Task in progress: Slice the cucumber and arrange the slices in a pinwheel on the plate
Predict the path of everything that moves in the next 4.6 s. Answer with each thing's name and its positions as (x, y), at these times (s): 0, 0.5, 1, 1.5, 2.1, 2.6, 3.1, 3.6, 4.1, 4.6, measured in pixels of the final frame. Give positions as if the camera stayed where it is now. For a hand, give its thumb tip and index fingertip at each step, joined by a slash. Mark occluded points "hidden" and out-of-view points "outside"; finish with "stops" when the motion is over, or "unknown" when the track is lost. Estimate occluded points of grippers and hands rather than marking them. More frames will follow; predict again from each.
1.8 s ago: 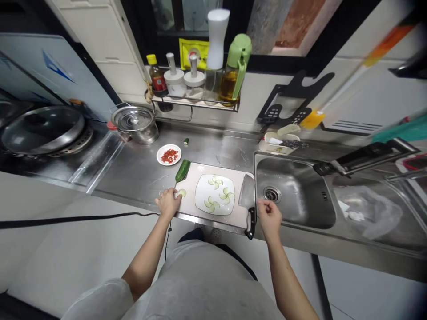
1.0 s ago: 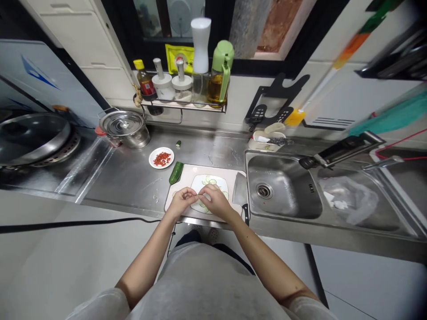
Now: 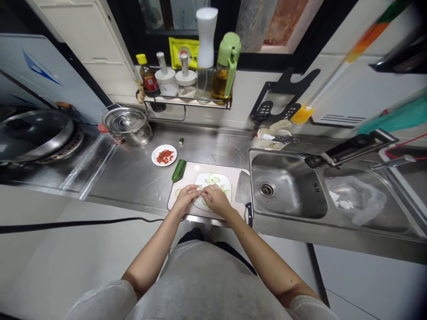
left hand: (202, 191)/(198, 188) (200, 191)/(196, 187) (195, 188)/(198, 184) (193, 186)/(195, 183) (193, 185)/(194, 184) (195, 186)/(196, 184) stops

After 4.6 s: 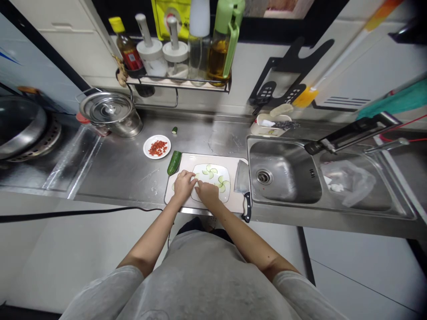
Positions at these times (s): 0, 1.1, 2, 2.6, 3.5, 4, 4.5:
thin cucumber slice: hidden (176, 186) (177, 186) (194, 184) (207, 179) (205, 179) (200, 178)
left hand: (196, 179)/(195, 176) (171, 186)/(170, 183) (175, 189)/(173, 185) (191, 184)/(187, 179) (208, 180)/(202, 170) (206, 180)/(200, 170) (202, 178)/(197, 166)
right hand: (197, 187)/(199, 184) (241, 178)/(239, 178) (244, 186)/(242, 186) (220, 184)/(217, 179) (214, 183)/(211, 184) (209, 182)/(207, 184) (204, 179)/(203, 180)

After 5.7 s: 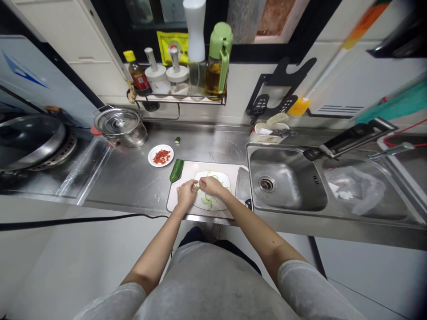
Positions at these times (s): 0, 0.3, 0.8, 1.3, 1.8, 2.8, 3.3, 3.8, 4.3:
left hand: (195, 188)/(197, 183) (195, 188)/(197, 183) (198, 187)/(198, 186) (197, 185)/(196, 183) (199, 185)/(198, 184) (198, 185)/(198, 184) (197, 186)/(197, 184) (194, 186)/(194, 185) (180, 181)/(180, 180)
right hand: (202, 185)/(201, 187) (202, 185)/(201, 187) (201, 186)/(202, 185) (208, 181)/(207, 182) (207, 185)/(207, 185) (240, 184)/(238, 184) (236, 192)/(233, 194) (225, 189)/(225, 192) (233, 184)/(231, 185)

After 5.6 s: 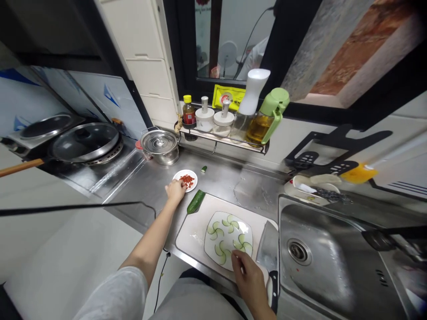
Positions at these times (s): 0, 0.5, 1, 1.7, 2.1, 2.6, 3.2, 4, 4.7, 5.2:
small red chili piece: hidden hidden (186, 184) (222, 229) (228, 249) (228, 230) (228, 221) stops
left hand: (185, 186)/(184, 186) (186, 185)/(186, 186) (187, 185)/(187, 186) (222, 230)/(222, 227) (226, 251)/(228, 247) (225, 233)/(227, 225) (226, 220)/(226, 217) (227, 222)/(226, 218) (227, 222)/(226, 217) (223, 216)/(223, 213)
right hand: (234, 257)/(230, 254) (235, 257)/(232, 253) (235, 257)/(231, 253) (238, 238)/(235, 236) (232, 254)/(229, 255) (234, 236)/(233, 238) (233, 223)/(232, 226) (233, 222)/(232, 224) (233, 223)/(233, 223) (242, 222)/(241, 223)

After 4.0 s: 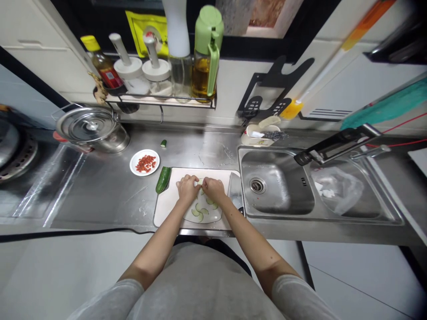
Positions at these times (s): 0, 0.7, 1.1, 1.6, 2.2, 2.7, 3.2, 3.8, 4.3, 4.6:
left hand: (199, 185)/(198, 182) (199, 185)/(198, 181) (194, 181)/(193, 179) (175, 190)/(173, 188) (174, 189)/(173, 186) (145, 170)/(145, 169) (146, 161)/(147, 161) (144, 159)/(144, 161) unknown
right hand: (204, 183)/(204, 185) (205, 184)/(205, 184) (212, 180)/(211, 181) (236, 195)/(234, 196) (235, 199)/(233, 200) (230, 199)/(230, 199) (226, 196)/(226, 196) (225, 197)/(224, 197) (224, 200)/(224, 199) (217, 196)/(216, 196)

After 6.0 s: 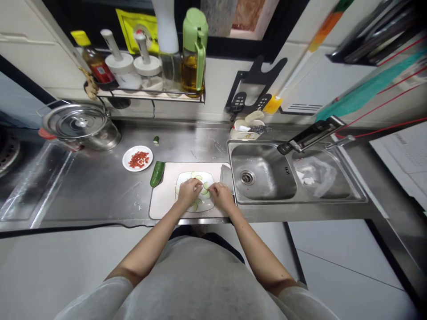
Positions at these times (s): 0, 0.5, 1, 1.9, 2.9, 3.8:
left hand: (201, 187)/(201, 186) (206, 188)/(205, 188) (206, 187)/(206, 187) (206, 187)/(205, 187) (160, 168)/(160, 167) (143, 162)/(144, 162)

